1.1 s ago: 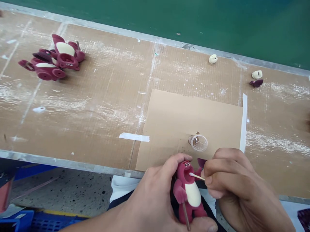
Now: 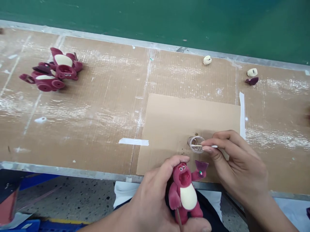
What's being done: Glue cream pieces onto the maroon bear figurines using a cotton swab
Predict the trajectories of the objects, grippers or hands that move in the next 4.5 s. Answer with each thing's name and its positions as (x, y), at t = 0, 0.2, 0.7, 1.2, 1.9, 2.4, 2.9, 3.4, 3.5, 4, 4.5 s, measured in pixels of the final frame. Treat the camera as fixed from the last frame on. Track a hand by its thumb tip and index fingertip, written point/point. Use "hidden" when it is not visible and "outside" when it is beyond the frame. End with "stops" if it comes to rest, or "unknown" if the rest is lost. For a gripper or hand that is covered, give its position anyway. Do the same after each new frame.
maroon bear figurine: (186, 195) (188, 189) (188, 192) (186, 192) (184, 191) (183, 188) (185, 193) (183, 193) (184, 193) (178, 193) (185, 192)
cotton swab: (204, 146) (232, 155) (207, 188) (207, 188) (232, 162) (215, 144) (199, 174) (199, 183) (199, 183) (213, 144) (224, 170)
left hand: (203, 218)/(193, 159) (200, 210)/(196, 158) (203, 209)/(191, 156) (199, 197)/(188, 157) (188, 196)/(183, 159) (194, 206)/(190, 168) (196, 214)/(185, 179) (192, 205)/(186, 172) (191, 208)/(186, 171) outside/(191, 171) outside/(196, 174)
right hand: (205, 144)/(201, 145) (227, 155)/(227, 155) (210, 187)/(206, 196) (210, 184)/(207, 200) (220, 160)/(219, 161) (213, 147)/(210, 148) (200, 170)/(197, 181) (199, 182)/(198, 195) (196, 182)/(196, 193) (213, 146)/(211, 146) (216, 166)/(216, 169)

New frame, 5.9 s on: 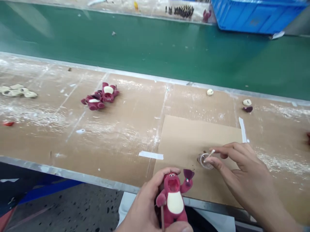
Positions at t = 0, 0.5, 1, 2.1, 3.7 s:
maroon bear figurine: (174, 200) (157, 195) (138, 189) outside hidden
cream muzzle piece: (210, 92) (207, 92) (204, 100) (199, 228) hidden
right hand: (212, 155)/(213, 152) (207, 90)/(211, 92) (206, 92)/(210, 95) (218, 222)/outside unknown

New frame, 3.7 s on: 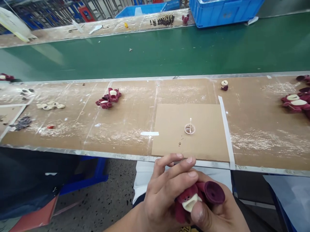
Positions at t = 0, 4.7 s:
left hand: (203, 206)/(198, 175) (168, 94)/(164, 94)
right hand: (191, 211)/(176, 196) (193, 126)/(196, 125)

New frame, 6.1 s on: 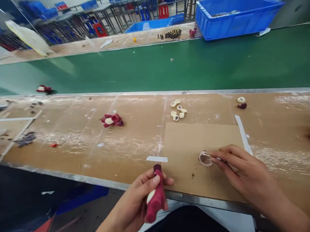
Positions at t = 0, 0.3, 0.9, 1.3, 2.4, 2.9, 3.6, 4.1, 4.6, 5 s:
cotton swab: (210, 156) (212, 157) (220, 154) (218, 157) (227, 173) (216, 181) (216, 183) (212, 156) (209, 183) (206, 190)
maroon bear figurine: (155, 197) (169, 200) (193, 190) (201, 196) (205, 189) (203, 192) (203, 199) (192, 194) (196, 194) (196, 198)
left hand: (162, 175)/(164, 178) (184, 219)/(177, 172) (209, 213)/(196, 168) (221, 220)/(208, 183) (224, 200)/(214, 185) (222, 205)/(211, 188) (224, 216)/(209, 189) (204, 203)/(188, 168) (207, 201)/(192, 167) (204, 198)/(191, 167)
right hand: (218, 159)/(211, 158) (219, 160)/(212, 160) (224, 153)/(220, 155) (221, 156)/(216, 156) (228, 171)/(225, 173) (218, 177)/(215, 183) (222, 180)/(219, 187) (214, 155)/(211, 154) (214, 185)/(209, 184) (209, 185)/(205, 189)

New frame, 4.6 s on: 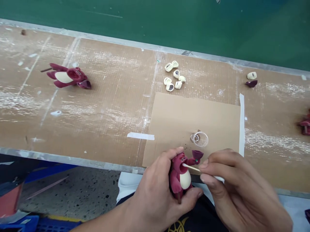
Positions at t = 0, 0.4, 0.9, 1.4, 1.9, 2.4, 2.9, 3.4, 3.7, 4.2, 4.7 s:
cotton swab: (203, 172) (198, 178) (196, 170) (200, 173) (205, 144) (229, 173) (203, 166) (206, 159) (203, 161) (197, 161) (197, 162)
maroon bear figurine: (182, 177) (181, 183) (179, 175) (178, 177) (172, 184) (188, 178) (191, 174) (188, 170) (187, 167) (182, 170) (180, 168)
left hand: (192, 182)/(181, 150) (189, 181)/(180, 150) (185, 180)/(180, 150) (186, 181)/(179, 151) (183, 214)/(175, 152) (209, 205)/(193, 151) (213, 204)/(195, 147) (203, 184)/(191, 143) (199, 176)/(189, 142) (190, 173)/(181, 147) (191, 166)/(179, 147)
right hand: (208, 174)/(203, 174) (202, 174)/(197, 178) (202, 169)/(193, 171) (206, 173)/(200, 175) (208, 142)/(201, 144) (233, 172)/(229, 174) (205, 169)/(200, 165) (198, 167)/(199, 159) (203, 160)/(200, 162) (204, 156)/(196, 163) (199, 158)/(194, 164)

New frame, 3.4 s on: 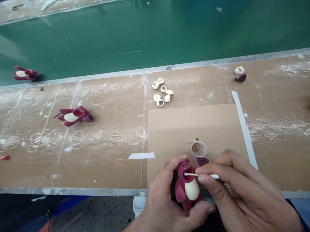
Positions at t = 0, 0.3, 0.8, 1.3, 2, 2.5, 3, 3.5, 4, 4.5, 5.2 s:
cotton swab: (201, 175) (200, 177) (197, 176) (196, 178) (208, 148) (196, 179) (201, 182) (217, 153) (194, 147) stops
maroon bear figurine: (189, 187) (187, 184) (185, 188) (181, 186) (183, 188) (186, 192) (188, 195) (175, 190) (141, 197) (130, 195) (138, 195)
left hand: (210, 202)/(187, 157) (205, 192)/(185, 156) (195, 189)/(180, 162) (194, 182)/(176, 163) (208, 205)/(183, 165) (214, 219)/(185, 166) (218, 219)/(186, 167) (201, 212)/(173, 163) (158, 207)/(140, 169) (145, 204)/(129, 169) (155, 205)/(134, 166)
right hand: (189, 189)/(194, 177) (197, 177)/(196, 179) (201, 170)/(195, 180) (196, 174)/(191, 182) (211, 150)/(205, 149) (195, 179)/(188, 178) (197, 182)/(198, 189) (207, 154)/(209, 154) (174, 95)/(173, 100) (170, 99)/(174, 102) (168, 97)/(170, 102)

